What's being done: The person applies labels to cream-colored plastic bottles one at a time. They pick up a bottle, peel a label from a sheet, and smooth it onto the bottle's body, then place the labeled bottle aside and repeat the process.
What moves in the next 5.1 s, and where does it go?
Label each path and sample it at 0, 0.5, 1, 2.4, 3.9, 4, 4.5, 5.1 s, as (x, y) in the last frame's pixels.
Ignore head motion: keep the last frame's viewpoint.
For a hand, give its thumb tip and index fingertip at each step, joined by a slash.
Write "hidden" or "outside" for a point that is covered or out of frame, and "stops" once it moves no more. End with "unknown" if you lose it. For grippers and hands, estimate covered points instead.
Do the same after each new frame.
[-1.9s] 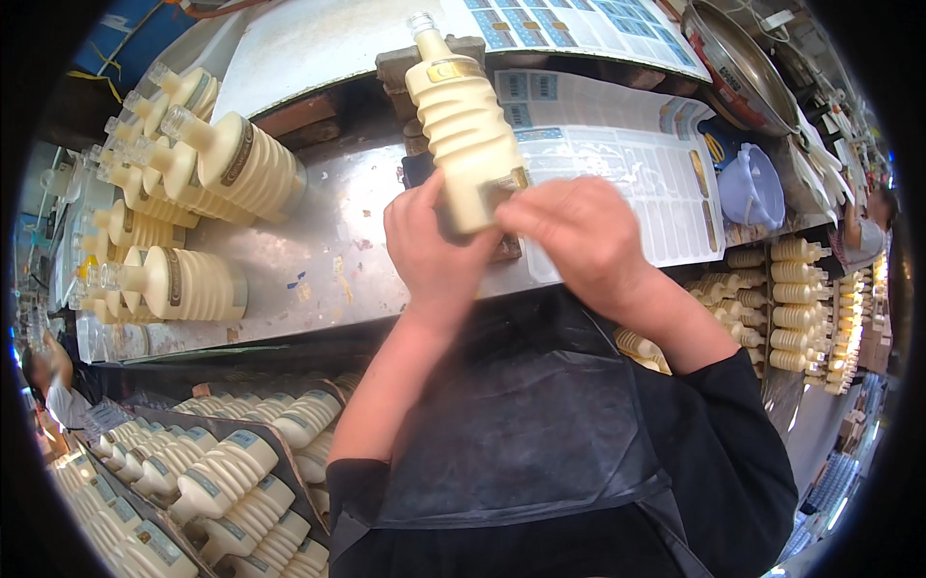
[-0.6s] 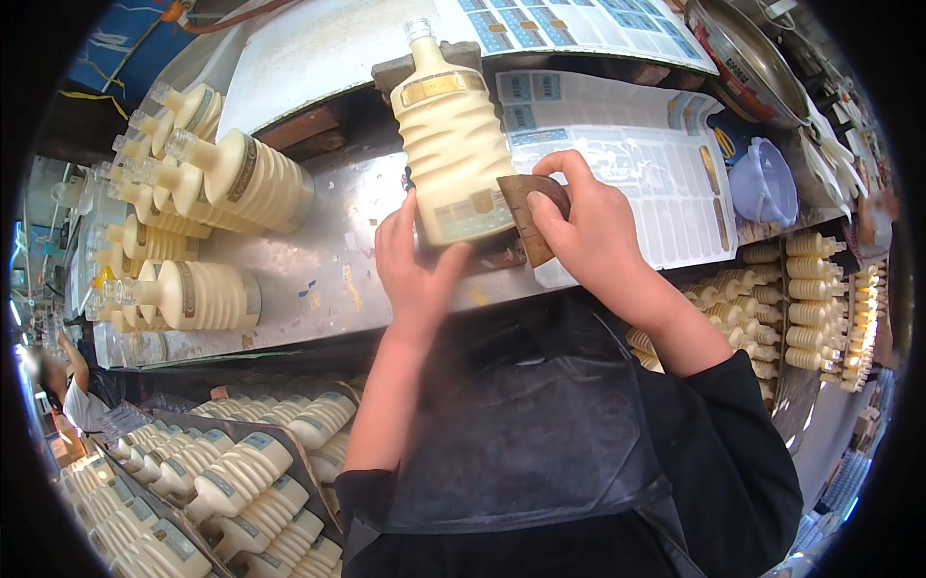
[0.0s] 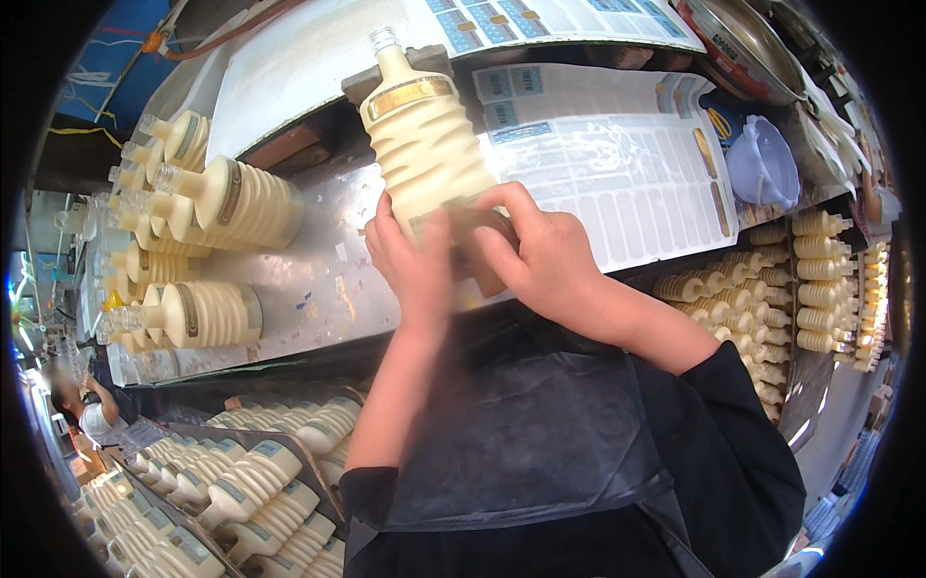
cream ribbed bottle: (428, 147) (416, 148) (425, 156) (449, 151) (446, 263) (451, 282) (284, 290) (230, 300)
brown scraper card: (482, 249) (477, 237) (506, 195) hidden (477, 168) (486, 165) (607, 124) (745, 326)
left hand: (426, 215)/(386, 193) (409, 216)/(385, 192) (397, 214)/(387, 188) (372, 201)/(398, 196) (435, 315)/(395, 292) (449, 343)/(404, 318) (265, 330)/(229, 334) (166, 278)/(123, 313)
right hand: (491, 226)/(495, 198) (494, 213)/(496, 190) (508, 183)/(508, 153) (432, 287)/(400, 267) (474, 137)/(455, 114) (484, 131)/(463, 107) (611, 106)/(593, 86) (752, 297)/(747, 300)

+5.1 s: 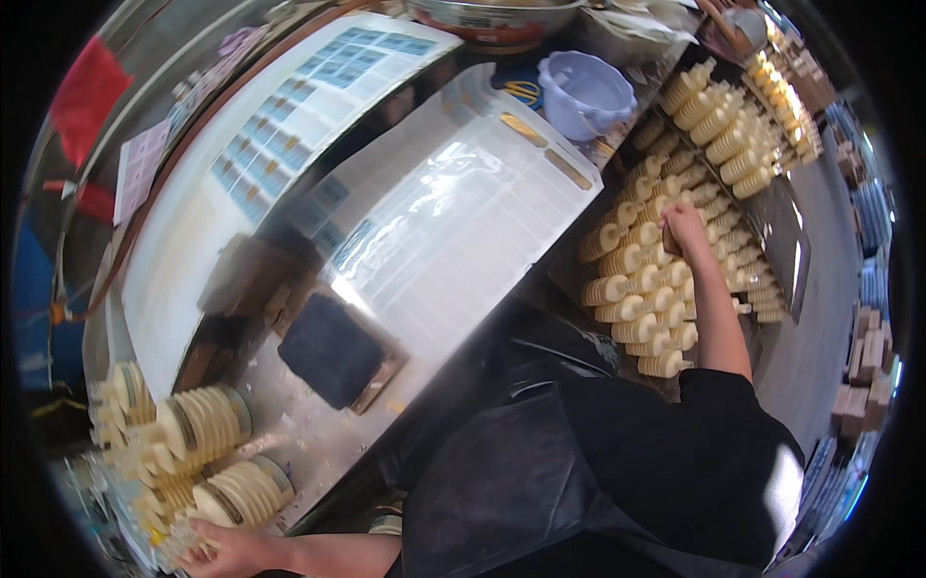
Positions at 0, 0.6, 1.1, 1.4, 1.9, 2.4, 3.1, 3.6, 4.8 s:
cream ribbed bottle: hidden (597, 245) (605, 261) (607, 264) (290, 312) (290, 321) (283, 324) stops
brown scraper card: (670, 237) (653, 254) (639, 268) (720, 230) (394, 318) (385, 333) (454, 292) (498, 266) hidden
left hand: (180, 506)/(168, 543) (141, 377)/(129, 374) (349, 272)/(340, 246) (544, 324)/(520, 224) (297, 317)/(267, 300) (304, 331)/(249, 325) (292, 355)/(251, 344) (291, 359)/(252, 343) (300, 369)/(254, 358)
right hand: (658, 209)/(656, 214) (603, 236)/(613, 233) (623, 246)/(625, 239) (661, 228)/(642, 202) (305, 313)/(306, 281) (322, 312)/(316, 284) (563, 212)/(560, 206) (463, 229)/(452, 213) (590, 198)/(577, 184)

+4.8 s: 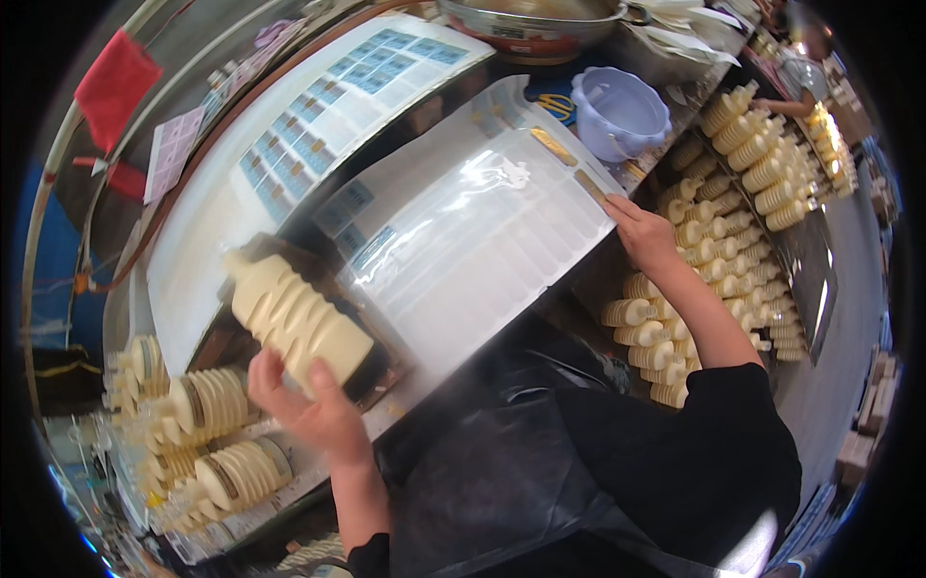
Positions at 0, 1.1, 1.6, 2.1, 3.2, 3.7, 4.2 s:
cream ribbed bottle: (301, 321) (301, 321) (307, 316) (319, 319) (321, 319) (314, 320) (314, 319)
brown scraper card: hidden (499, 322) (576, 13) outside (343, 282) (350, 293) (347, 290)
gold strip label: (595, 191) (400, 291) outside outside (267, 294) stops
left hand: (311, 364)/(268, 349) (390, 292)/(384, 282) (291, 331)/(245, 321) (297, 333)/(270, 314) (252, 311)/(268, 290) (258, 299)/(250, 295) (261, 298)/(251, 296)
right hand: (621, 222)/(609, 206) (435, 289)/(411, 263) outside outside (284, 262)/(305, 260) (281, 279)/(297, 256) (279, 277)/(294, 255)

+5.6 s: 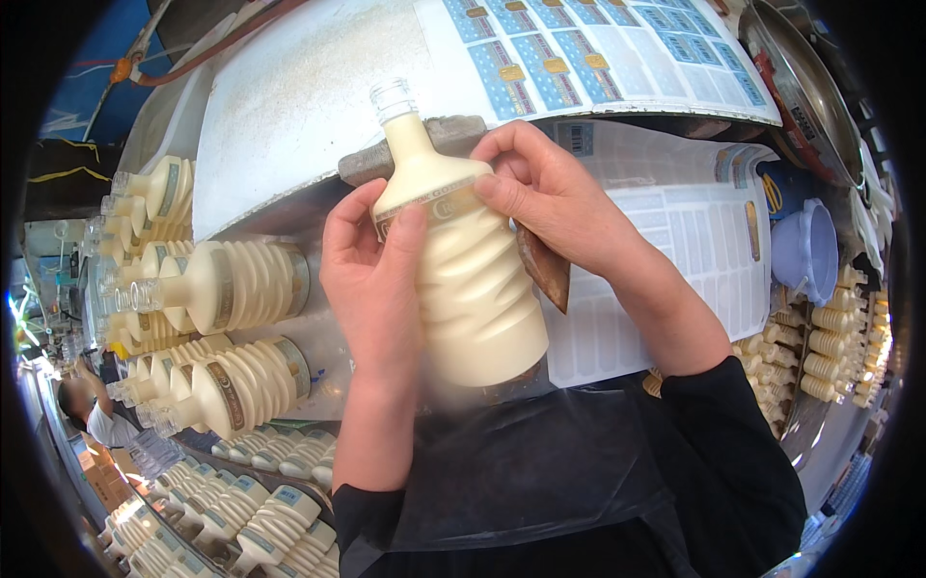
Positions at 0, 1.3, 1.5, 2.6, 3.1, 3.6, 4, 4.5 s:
brown scraper card: (546, 267) (538, 268) (538, 268) (555, 230) (559, 208) (543, 267) (539, 261) (490, 157)
left hand: (413, 207)/(384, 183) (396, 195)/(393, 175) (399, 195)/(395, 175) (399, 193)/(395, 174) (364, 213)/(394, 179) (386, 204)/(402, 178) stops
right hand: (473, 185)/(477, 172) (475, 174)/(462, 166) (470, 173)/(460, 167) (505, 146)/(477, 159) (535, 152)/(512, 147) (475, 183)/(474, 170) (476, 178)/(475, 169) (501, 176)/(490, 139)

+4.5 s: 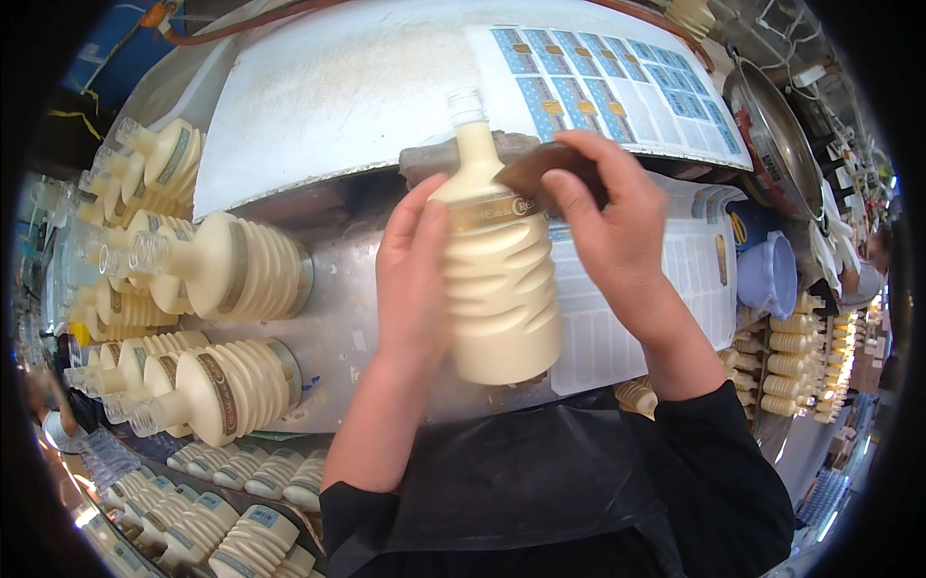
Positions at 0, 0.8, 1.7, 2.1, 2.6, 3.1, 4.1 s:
brown scraper card: (547, 173) (551, 283) (544, 281) (526, 236) (491, 158) (523, 148) (542, 134)
left hand: (434, 201)/(447, 178) (463, 200)/(456, 181) (454, 200)/(455, 186) (415, 202)/(447, 186) (385, 213)/(433, 195) (439, 205)/(437, 195) (471, 245)/(428, 192)
right hand: (552, 191)/(551, 158) (502, 200)/(525, 176) (499, 192)/(523, 171) (504, 261)/(484, 250) (489, 193)/(490, 147) (531, 148)/(534, 103) (543, 136)/(547, 91)

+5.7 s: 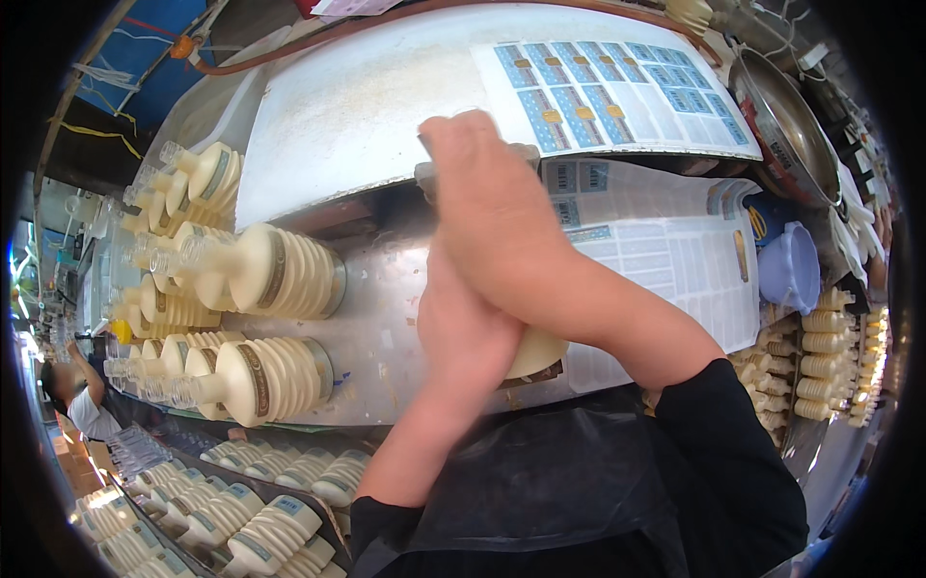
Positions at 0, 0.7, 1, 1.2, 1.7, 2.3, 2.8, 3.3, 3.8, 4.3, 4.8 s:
cream ribbed bottle: (503, 275) (498, 270) (503, 269) (502, 269) (506, 269) (500, 269) (491, 259) (496, 267) (492, 268) (500, 262) (501, 263)
brown scraper card: hidden (543, 160) (555, 185) (570, 228) (568, 263) (559, 198) (599, 218) (632, 235) (626, 271) (619, 308) (609, 345)
gold strip label: hidden (485, 216) (492, 210) (492, 212) (494, 211) (485, 210) (489, 207) (478, 215) (475, 215) (488, 199) (487, 197)
blue label with gold emblem: (609, 114) (609, 114) (609, 114) (609, 114) (609, 114) (609, 114) (609, 114) (609, 114) (626, 127) (512, 351) (520, 339)
left hand: (534, 273)/(455, 220) (430, 212)/(464, 207) (439, 201)/(462, 197) (439, 203)/(465, 203) (440, 198)/(480, 200) (492, 267)/(449, 218) (497, 272)/(438, 234) (503, 297)/(426, 225) (502, 348)/(437, 284) (508, 364)/(443, 289) (493, 331)/(446, 287)
right hand: (436, 152)/(444, 153) (550, 166)/(557, 122) (565, 182)/(556, 154) (556, 178)/(541, 177) (521, 190)/(510, 180) (566, 198)/(563, 168) (444, 270)/(430, 249) (630, 177)/(627, 170) (634, 162)/(630, 150) (575, 356)/(557, 351) (589, 323)/(568, 311)

